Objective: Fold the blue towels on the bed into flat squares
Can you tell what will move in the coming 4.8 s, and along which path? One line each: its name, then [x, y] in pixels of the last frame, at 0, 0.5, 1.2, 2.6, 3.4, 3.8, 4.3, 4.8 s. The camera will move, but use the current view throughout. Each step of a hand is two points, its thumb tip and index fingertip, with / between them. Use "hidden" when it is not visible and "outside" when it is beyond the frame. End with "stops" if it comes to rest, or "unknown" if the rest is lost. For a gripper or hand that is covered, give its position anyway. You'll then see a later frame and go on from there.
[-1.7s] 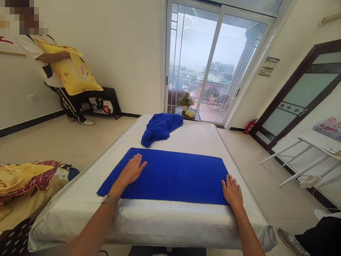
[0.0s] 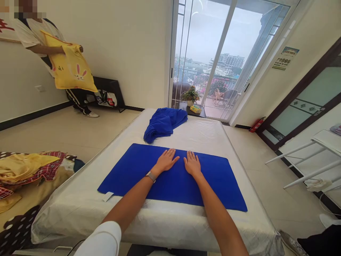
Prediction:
left hand: [178, 158]/[176, 150] [138, 150]/[135, 143] [139, 149]/[135, 143] [143, 150]/[142, 144] [144, 149]/[143, 143] stops
right hand: [186, 157]/[189, 151] [221, 163]/[227, 159] [222, 161]/[226, 158] [223, 163]/[227, 159] [211, 162]/[214, 156] [178, 156]/[183, 150] [219, 162]/[225, 158] [220, 162]/[226, 158]

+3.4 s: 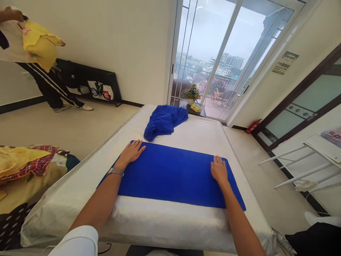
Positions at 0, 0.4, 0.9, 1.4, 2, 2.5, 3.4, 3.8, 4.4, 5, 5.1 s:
left hand: [144, 148]/[142, 141] [144, 148]/[142, 141] [144, 148]/[142, 141] [145, 147]/[143, 140] [184, 158]/[180, 149] [144, 148]/[139, 141] [143, 148]/[140, 141] [142, 148]/[139, 141] [181, 164]/[181, 155] [135, 164]/[135, 155] [135, 164]/[134, 155]
right hand: [212, 162]/[214, 156] [179, 156]/[184, 150] [219, 162]/[224, 159] [220, 162]/[225, 159] [220, 162]/[226, 159] [220, 162]/[226, 159] [188, 157]/[192, 151] [217, 162]/[223, 158] [218, 162]/[222, 158] unknown

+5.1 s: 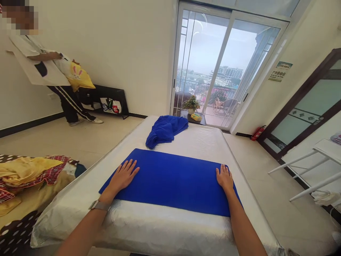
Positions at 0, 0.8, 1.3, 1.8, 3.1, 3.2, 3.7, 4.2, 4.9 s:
left hand: [136, 171]/[136, 163] [137, 171]/[135, 162] [135, 171]/[133, 162] [174, 195]/[178, 180] [143, 173]/[142, 164] [143, 173]/[142, 164] [181, 164]/[180, 157] [145, 156]/[143, 150] [141, 154]/[137, 148]
right hand: [217, 169]/[223, 165] [176, 178]/[182, 169] [222, 186]/[228, 180] [194, 187]/[195, 178] [215, 184]/[219, 177] [211, 181]/[215, 174] [180, 163]/[183, 158] [216, 167]/[221, 163] [224, 165]/[223, 164]

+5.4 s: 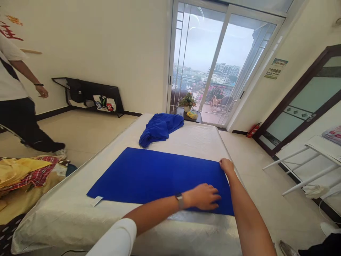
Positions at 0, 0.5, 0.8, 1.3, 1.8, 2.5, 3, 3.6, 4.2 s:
blue towel: [168, 177] [168, 177] [168, 177] [165, 177] [152, 177] [144, 178] [142, 179] [139, 175] [155, 169]
right hand: [221, 162]/[220, 163] [222, 161]/[221, 162] [222, 162]/[221, 162] [218, 160]/[218, 163] [173, 142]/[171, 140] [129, 148]/[129, 147] [131, 147]/[129, 146] [156, 140]/[153, 137] [200, 134]/[199, 130]

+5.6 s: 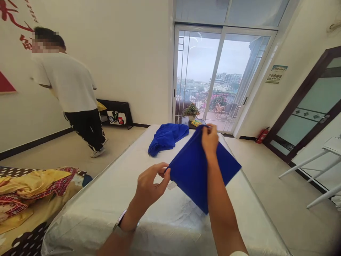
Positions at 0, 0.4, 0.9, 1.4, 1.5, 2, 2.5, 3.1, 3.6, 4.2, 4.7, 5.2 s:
blue towel: [201, 165] [175, 172] [174, 172] [172, 173] [172, 175] [176, 177] [179, 166] [180, 176] [179, 179] stops
left hand: [167, 171]/[167, 167] [150, 186]/[151, 186] [146, 189]/[147, 186] [140, 186]/[141, 183] [137, 185]/[137, 181] [152, 151]/[150, 151] [152, 170]/[151, 172] [150, 189]/[151, 190] [148, 195]/[150, 194] [199, 195]/[200, 186] [180, 194]/[181, 180] [164, 195]/[160, 181]
right hand: [205, 128]/[205, 126] [183, 175]/[180, 176] [203, 193]/[200, 193] [209, 190]/[206, 187] [213, 190]/[210, 186] [214, 162]/[214, 162] [211, 185]/[209, 185] [210, 203]/[207, 203] [200, 192]/[199, 189] [198, 196]/[202, 185] stops

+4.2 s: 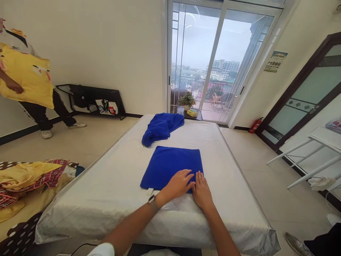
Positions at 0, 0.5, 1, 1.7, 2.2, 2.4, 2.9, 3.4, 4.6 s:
left hand: [193, 182]/[194, 174] [175, 181]/[176, 169] [159, 184]/[155, 170] [189, 177]/[186, 165] [172, 172]/[170, 162] [159, 171]/[155, 161] [158, 172]/[154, 162] [186, 163]/[183, 155] [166, 154]/[162, 148]
right hand: [192, 183]/[196, 173] [191, 183]/[197, 173] [191, 182]/[198, 173] [192, 172]/[197, 165] [192, 172]/[197, 165] unknown

